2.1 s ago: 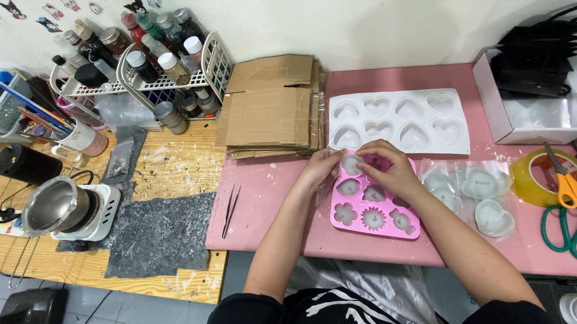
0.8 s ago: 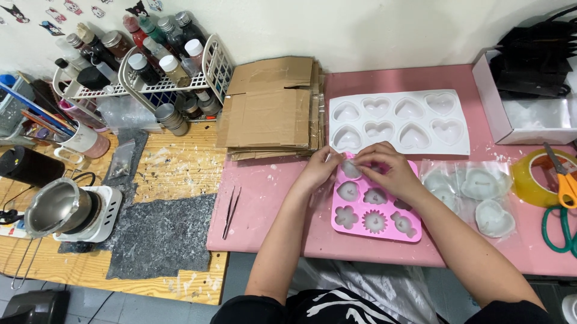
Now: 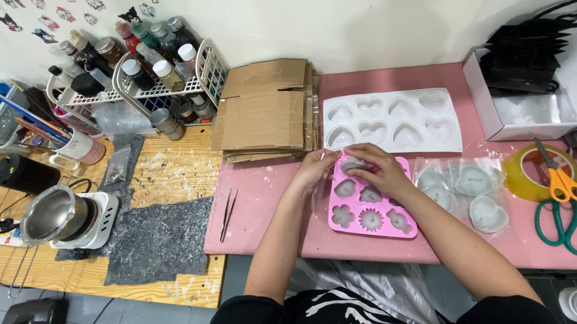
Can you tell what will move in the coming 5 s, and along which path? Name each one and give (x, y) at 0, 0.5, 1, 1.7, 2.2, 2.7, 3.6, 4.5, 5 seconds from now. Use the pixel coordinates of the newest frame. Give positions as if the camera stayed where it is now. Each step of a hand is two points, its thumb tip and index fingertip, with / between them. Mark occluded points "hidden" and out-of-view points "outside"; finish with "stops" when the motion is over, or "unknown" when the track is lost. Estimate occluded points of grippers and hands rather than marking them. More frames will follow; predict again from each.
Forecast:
grey rose-shaped candle: (353, 166) (353, 168) (367, 156) (376, 147) (383, 143) (374, 152) (378, 161) (370, 165) (368, 169)
left hand: (339, 154)/(341, 157) (341, 156)/(337, 158) (340, 154)/(334, 156) (346, 161)/(333, 157) (340, 167)/(335, 159) (347, 166)/(333, 157) (365, 170)/(365, 157) (359, 171)/(361, 168) (359, 167)/(362, 170)
right hand: (350, 174)/(345, 151) (358, 176)/(349, 164) (372, 156)/(368, 144) (383, 145)/(377, 141) (391, 140)/(385, 138) (380, 148)/(375, 145) (385, 168)/(387, 155) (365, 180)/(368, 165) (377, 171)/(375, 162)

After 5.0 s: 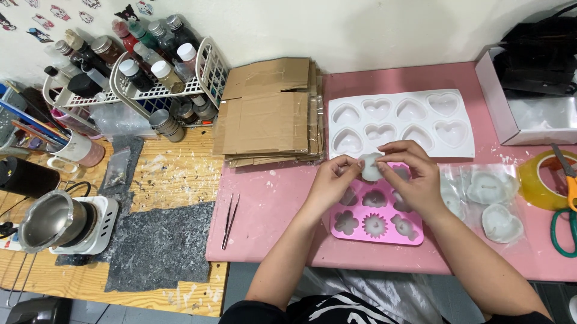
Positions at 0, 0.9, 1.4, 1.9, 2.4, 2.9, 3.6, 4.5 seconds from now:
grey rose-shaped candle: (371, 167) (391, 147) (380, 150) (382, 150) (382, 146) (387, 148) (363, 183) (359, 184)
small clear plastic bag: hidden hidden hidden hidden hidden (337, 160) (332, 150) (367, 150)
left hand: (361, 165)/(364, 168) (352, 158)/(359, 166) (353, 160)/(351, 153) (351, 159)/(353, 150) (327, 159)/(334, 148) (342, 161)/(345, 148) (334, 149)/(329, 136) (348, 146)/(342, 138)
right hand: (379, 169)/(378, 160) (409, 133)/(372, 149) (396, 142)/(361, 156) (398, 145)/(361, 148) (396, 147)/(376, 142) (385, 164)/(385, 136) (369, 203)/(362, 172) (387, 165)/(386, 148)

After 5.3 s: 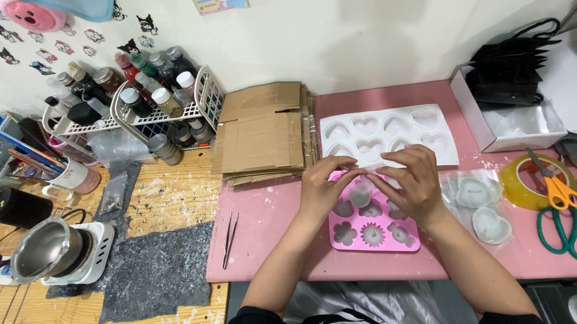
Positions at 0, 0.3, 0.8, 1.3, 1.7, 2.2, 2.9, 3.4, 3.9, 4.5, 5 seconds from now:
small clear plastic bag: (368, 168) (359, 168) (355, 148) (351, 152) (343, 155) hidden hidden (352, 164) (350, 155) (347, 153) (352, 148)
left hand: (361, 171)/(354, 161) (361, 171)/(354, 161) (343, 164)/(345, 154) (342, 168)/(344, 158) (352, 169)/(340, 135) (357, 173)/(359, 156) (359, 179)/(360, 164) (359, 175)/(353, 161) (342, 162)/(333, 159) (335, 162)/(331, 153) (337, 167)/(338, 158)
right hand: (368, 176)/(382, 170) (367, 177)/(369, 167) (361, 160)/(367, 147) (363, 157)/(363, 149) (363, 168)/(356, 163) (363, 180)/(355, 173) (364, 180)/(359, 175) (365, 177)/(356, 171) (365, 160)/(359, 141) (373, 205)/(358, 186) (370, 201)/(366, 192)

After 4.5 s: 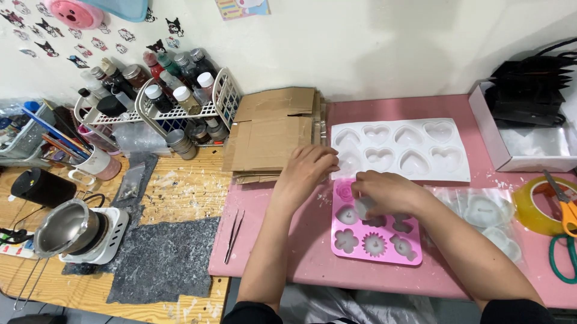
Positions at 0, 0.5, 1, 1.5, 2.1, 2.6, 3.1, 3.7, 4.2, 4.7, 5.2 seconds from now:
grey rose-shaped candle: (364, 207) (366, 213) (375, 168) (358, 166) (359, 177) (358, 180) (356, 187) (355, 184) (359, 178) (362, 172) (365, 155)
small clear plastic bag: (348, 164) (354, 160) (359, 164) (354, 165) (357, 174) (354, 179) (354, 184) (353, 181) (353, 178) (365, 161) (367, 146)
left hand: (336, 172)/(332, 163) (337, 177)/(338, 168) (349, 180)/(348, 173) (353, 194)/(355, 187) (359, 205)/(353, 196) (357, 204)/(354, 194) (356, 205)/(355, 195) (351, 202)/(349, 192) (352, 198)/(351, 187) (347, 159)/(359, 156) (349, 160)/(347, 157)
right hand: (372, 218)/(359, 198) (368, 213)/(366, 205) (389, 167)/(384, 157) (374, 168)/(365, 157) (372, 186)/(369, 175) (368, 188)/(353, 171) (365, 189)/(355, 180) (369, 190)/(361, 180) (365, 193)/(359, 183) (393, 160)/(383, 156) (385, 135)/(380, 120)

